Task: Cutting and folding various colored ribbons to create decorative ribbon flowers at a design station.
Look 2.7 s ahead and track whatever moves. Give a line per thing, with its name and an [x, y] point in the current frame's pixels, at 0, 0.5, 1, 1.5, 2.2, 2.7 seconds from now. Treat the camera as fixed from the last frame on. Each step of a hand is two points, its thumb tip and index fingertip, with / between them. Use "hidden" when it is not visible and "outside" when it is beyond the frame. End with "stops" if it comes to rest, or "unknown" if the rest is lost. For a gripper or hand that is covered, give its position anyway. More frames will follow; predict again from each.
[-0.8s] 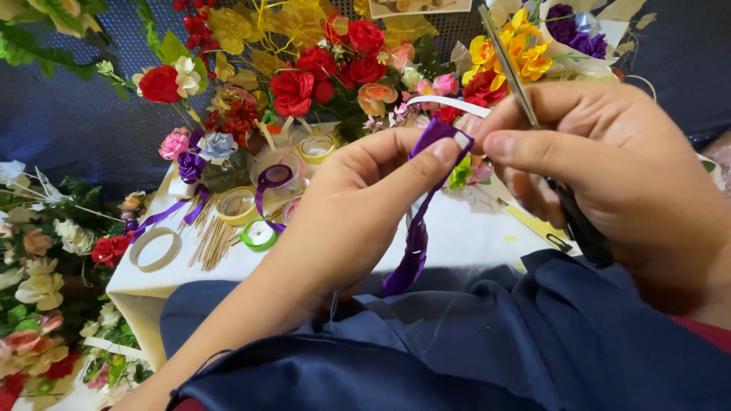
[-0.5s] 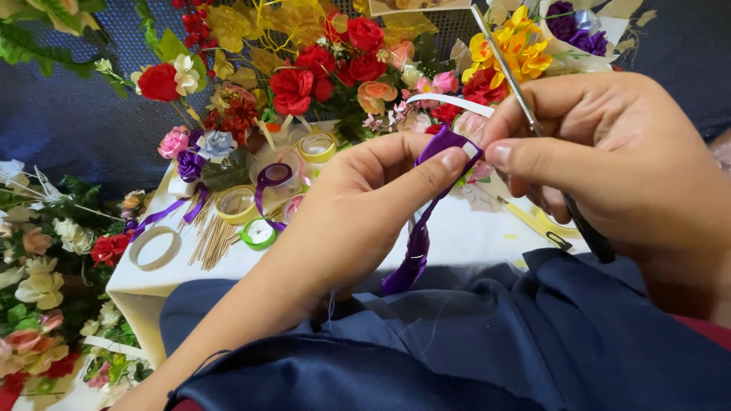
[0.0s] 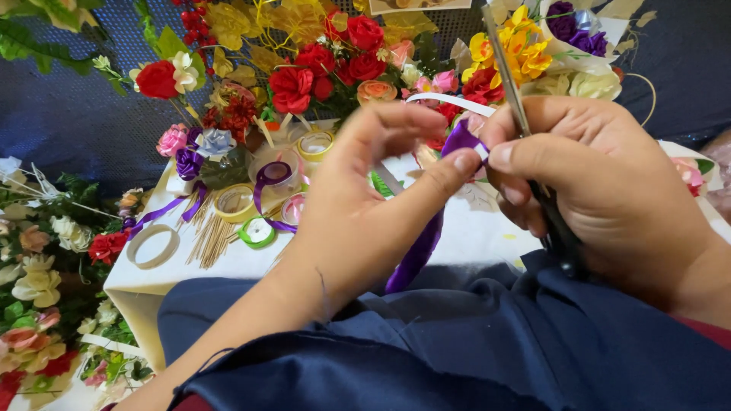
purple satin ribbon: [432, 226] [451, 224] [447, 227] [451, 233] [444, 149] [499, 95]
black-handled scissors: [527, 137] [519, 141] [512, 144] [511, 153] [592, 147] [706, 111]
white tape backing strip: hidden hidden hidden hidden [394, 145] [366, 154]
left hand: [466, 162]/[440, 133] [460, 164]/[450, 162] [444, 166]/[441, 167] [453, 169]/[444, 173] [341, 154]/[351, 143] [293, 192]/[283, 208]
right hand: [489, 153]/[492, 156] [474, 150]/[476, 167] [467, 160]/[468, 169] [469, 166]/[474, 172] [560, 95]/[571, 109] outside/[721, 18]

